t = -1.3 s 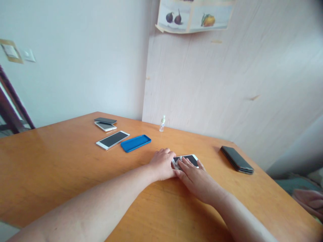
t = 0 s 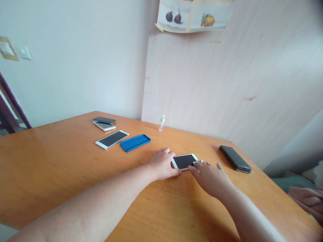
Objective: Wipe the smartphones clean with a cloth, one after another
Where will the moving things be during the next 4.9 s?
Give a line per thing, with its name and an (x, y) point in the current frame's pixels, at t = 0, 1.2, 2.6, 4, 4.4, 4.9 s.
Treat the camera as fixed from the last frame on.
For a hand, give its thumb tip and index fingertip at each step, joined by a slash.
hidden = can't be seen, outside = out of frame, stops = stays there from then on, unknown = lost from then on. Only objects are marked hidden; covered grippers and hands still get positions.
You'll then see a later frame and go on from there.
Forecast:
small grey cloth: (200, 163) (181, 165) (176, 162) (176, 159) (185, 154) (187, 157)
left hand: (182, 173)/(175, 162) (181, 171)/(175, 161) (180, 170)/(174, 162) (178, 167)/(176, 158) (179, 169)/(175, 161) (180, 170)/(175, 162)
right hand: (190, 168)/(194, 169) (179, 173)/(179, 176) (181, 167)/(177, 159) (178, 165)/(175, 157) (183, 163)/(182, 155) (186, 164)/(187, 157)

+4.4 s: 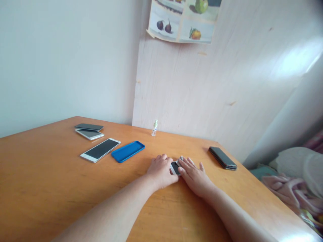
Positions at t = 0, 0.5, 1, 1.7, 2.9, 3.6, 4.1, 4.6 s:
small grey cloth: (181, 159) (183, 161) (183, 166) (184, 167) (194, 168) (177, 170) (173, 170) (174, 168)
right hand: (180, 169)/(178, 160) (183, 169)/(182, 161) (182, 176)/(181, 166) (183, 176)/(182, 172) (191, 172)/(191, 174) (179, 181)/(176, 178) (177, 180)/(172, 171) (176, 180)/(172, 167)

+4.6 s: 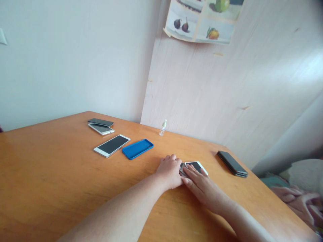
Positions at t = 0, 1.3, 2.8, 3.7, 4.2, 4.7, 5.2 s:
small grey cloth: (183, 169) (187, 163) (188, 163) (194, 161) (197, 162) (197, 165) (200, 168)
right hand: (186, 181)/(181, 168) (188, 172)/(184, 164) (189, 170)/(186, 164) (193, 166)/(191, 161) (194, 167)/(194, 162) (195, 173)/(193, 166) (198, 177)/(196, 171)

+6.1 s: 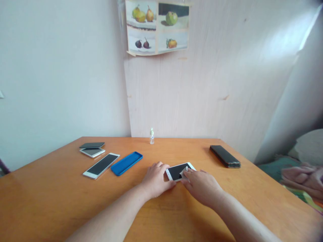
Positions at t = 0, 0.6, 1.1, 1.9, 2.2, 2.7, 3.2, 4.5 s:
white smartphone: (180, 171) (176, 169) (174, 163) stops
small grey cloth: (184, 173) (186, 188) (185, 188) (187, 181) (186, 177) (162, 174) (158, 180) (155, 177)
blue phone case: (127, 163) (127, 163) (127, 163) (149, 168) (144, 181) (146, 187) (140, 190) (139, 197)
left hand: (175, 183)/(171, 171) (166, 176)/(166, 166) (161, 168)/(162, 164) (147, 173)/(147, 174) (142, 177)/(136, 167) (146, 206)/(142, 176) (143, 209)/(136, 190) (144, 216)/(136, 195)
right hand: (184, 179)/(185, 180) (188, 178)/(186, 180) (186, 178)/(181, 172) (189, 179)/(187, 179) (188, 175)/(185, 174) (164, 173)/(164, 170) (159, 179)/(159, 181) (155, 179)/(157, 182)

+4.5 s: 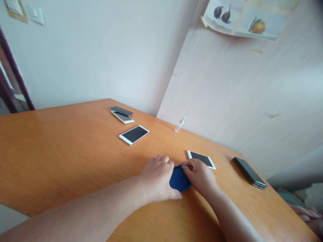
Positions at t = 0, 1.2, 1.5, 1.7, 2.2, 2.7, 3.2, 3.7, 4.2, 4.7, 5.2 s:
small grey cloth: (185, 165) (179, 181) (185, 178) (182, 185) (180, 183) (174, 181) (173, 173) (175, 175) (174, 174) (173, 174) (179, 171)
blue phone case: (179, 179) (182, 177) (182, 177) (182, 176) (183, 176) (186, 173) (185, 175) (185, 172) (185, 172) (185, 172) (183, 176)
right hand: (185, 167)/(185, 170) (183, 180)/(184, 185) (189, 178)/(189, 183) (186, 184)/(186, 190) (184, 184)/(184, 187) (181, 186)/(173, 190) (178, 181)/(167, 177) (182, 183)/(171, 176) (180, 183)/(171, 177) (178, 181)/(168, 176) (184, 185)/(175, 178)

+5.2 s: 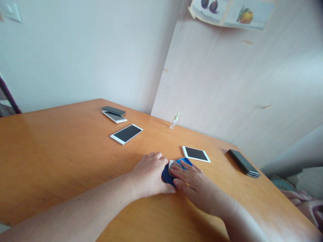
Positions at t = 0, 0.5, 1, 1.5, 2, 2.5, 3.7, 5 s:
small grey cloth: (172, 167) (183, 166) (190, 165) (191, 169) (175, 174) (171, 171) (185, 165) (182, 162)
right hand: (177, 180)/(169, 174) (186, 182)/(176, 173) (196, 179)/(187, 175) (196, 178)/(190, 180) (181, 182)/(177, 188) (176, 177)/(166, 170) (187, 165)/(185, 166) (178, 176)/(175, 178)

